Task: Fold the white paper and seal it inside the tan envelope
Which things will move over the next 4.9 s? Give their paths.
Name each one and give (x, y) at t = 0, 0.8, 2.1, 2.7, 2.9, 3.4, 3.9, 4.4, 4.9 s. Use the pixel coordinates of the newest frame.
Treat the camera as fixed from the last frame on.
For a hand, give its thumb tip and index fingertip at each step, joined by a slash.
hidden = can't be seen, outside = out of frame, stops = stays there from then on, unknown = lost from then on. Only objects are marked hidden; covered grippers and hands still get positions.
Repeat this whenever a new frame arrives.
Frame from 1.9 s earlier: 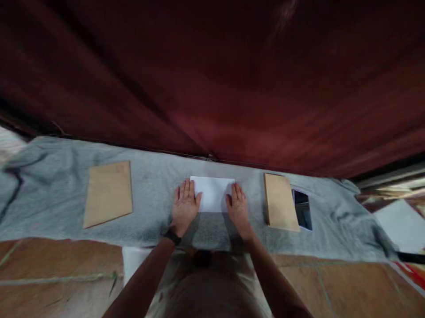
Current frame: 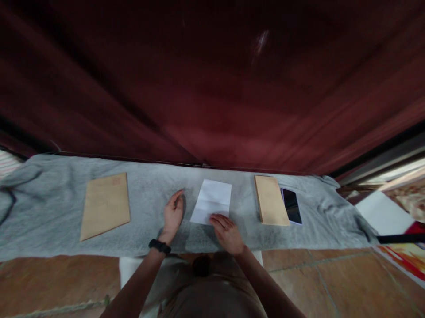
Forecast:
left hand: (180, 198)/(184, 192) (216, 196)/(218, 187) (189, 224)/(202, 220) (196, 207)/(196, 207) (198, 204)/(198, 206) (204, 217)/(207, 214) (203, 199)/(199, 193) (203, 197)/(201, 191) (203, 196)/(203, 191)
right hand: (217, 227)/(207, 222) (219, 233)/(210, 226) (231, 225)/(221, 220) (230, 211)/(227, 214) (230, 208)/(226, 211) (228, 215)/(225, 216) (231, 205)/(228, 205) (229, 203)/(230, 198) (229, 199)/(227, 193)

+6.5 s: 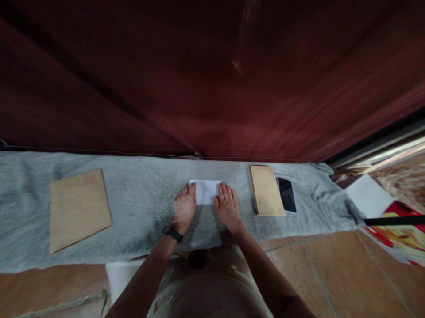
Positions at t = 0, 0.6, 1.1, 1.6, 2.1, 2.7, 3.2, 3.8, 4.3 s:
left hand: (192, 193)/(195, 185) (210, 203)/(210, 190) (207, 204)/(211, 193) (208, 200)/(216, 188) (190, 192)/(194, 188) (189, 205)/(187, 193) (188, 206)/(188, 195) (206, 206)/(200, 192) (200, 207)/(193, 192)
right hand: (215, 198)/(218, 186) (218, 198)/(218, 186) (221, 193)/(221, 186) (221, 189)/(217, 190) (213, 194)/(212, 193) (217, 192)/(217, 180) (198, 205)/(201, 192) (211, 206)/(212, 193) (215, 205)/(218, 191)

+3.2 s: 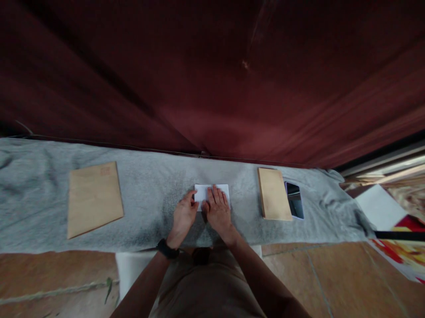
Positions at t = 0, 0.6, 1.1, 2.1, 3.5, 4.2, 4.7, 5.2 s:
left hand: (196, 203)/(197, 193) (214, 205)/(209, 190) (207, 205)/(202, 190) (201, 207)/(199, 192) (209, 220)/(211, 205) (196, 216)/(206, 205) (197, 197)/(195, 192) (200, 200)/(200, 205)
right hand: (206, 204)/(209, 190) (219, 205)/(220, 193) (223, 204)/(226, 191) (223, 203)/(223, 191) (220, 212)/(222, 198) (223, 211)/(223, 198) (234, 196)/(229, 195) (228, 190)/(227, 185)

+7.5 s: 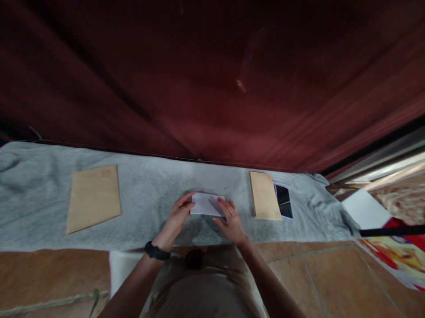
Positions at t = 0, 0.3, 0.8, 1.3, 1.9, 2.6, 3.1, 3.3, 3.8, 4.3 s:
white paper sheet: (207, 204) (210, 197) stops
tan envelope with red stamp mark: (95, 198) (95, 198) (95, 198) (95, 198) (95, 198) (95, 196) (130, 195) (145, 195) (150, 196) (151, 198)
left hand: (196, 205)/(196, 194) (195, 199)/(196, 199) (195, 199)/(193, 204) (194, 200)/(194, 202) (190, 203)/(191, 200) (97, 210)/(78, 208) unknown
right hand: (218, 216)/(214, 203) (225, 197)/(222, 196) (222, 191)/(222, 183) (202, 204)/(200, 193) (199, 207)/(204, 192) (200, 207)/(204, 192) (200, 207)/(205, 192) (200, 206)/(205, 192) (201, 203)/(202, 192) (182, 200)/(177, 197)

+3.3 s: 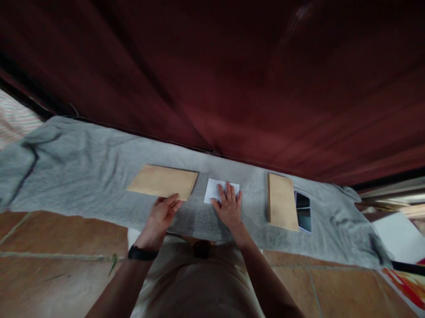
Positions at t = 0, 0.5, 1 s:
left hand: (178, 196)/(171, 196) (182, 204)/(181, 178) (177, 200)/(186, 173)
right hand: (214, 201)/(220, 187) (216, 198)/(218, 186) (197, 191)/(192, 188)

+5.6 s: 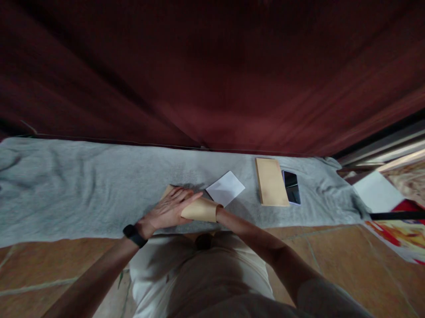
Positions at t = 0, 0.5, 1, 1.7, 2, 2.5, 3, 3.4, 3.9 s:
white paper sheet: (225, 189) (225, 189) (225, 189) (227, 194) (235, 188) (233, 189) (230, 197) (237, 194) (231, 197)
tan envelope with red stamp mark: (188, 205) (183, 200) (180, 200) stops
left hand: (190, 217)/(201, 195) (185, 211)/(191, 186) (184, 210)/(185, 185) (183, 213)/(185, 186) (182, 216)/(186, 186) (191, 216)/(188, 184) (220, 196)/(219, 190) (202, 212)/(201, 180) (192, 214)/(198, 182)

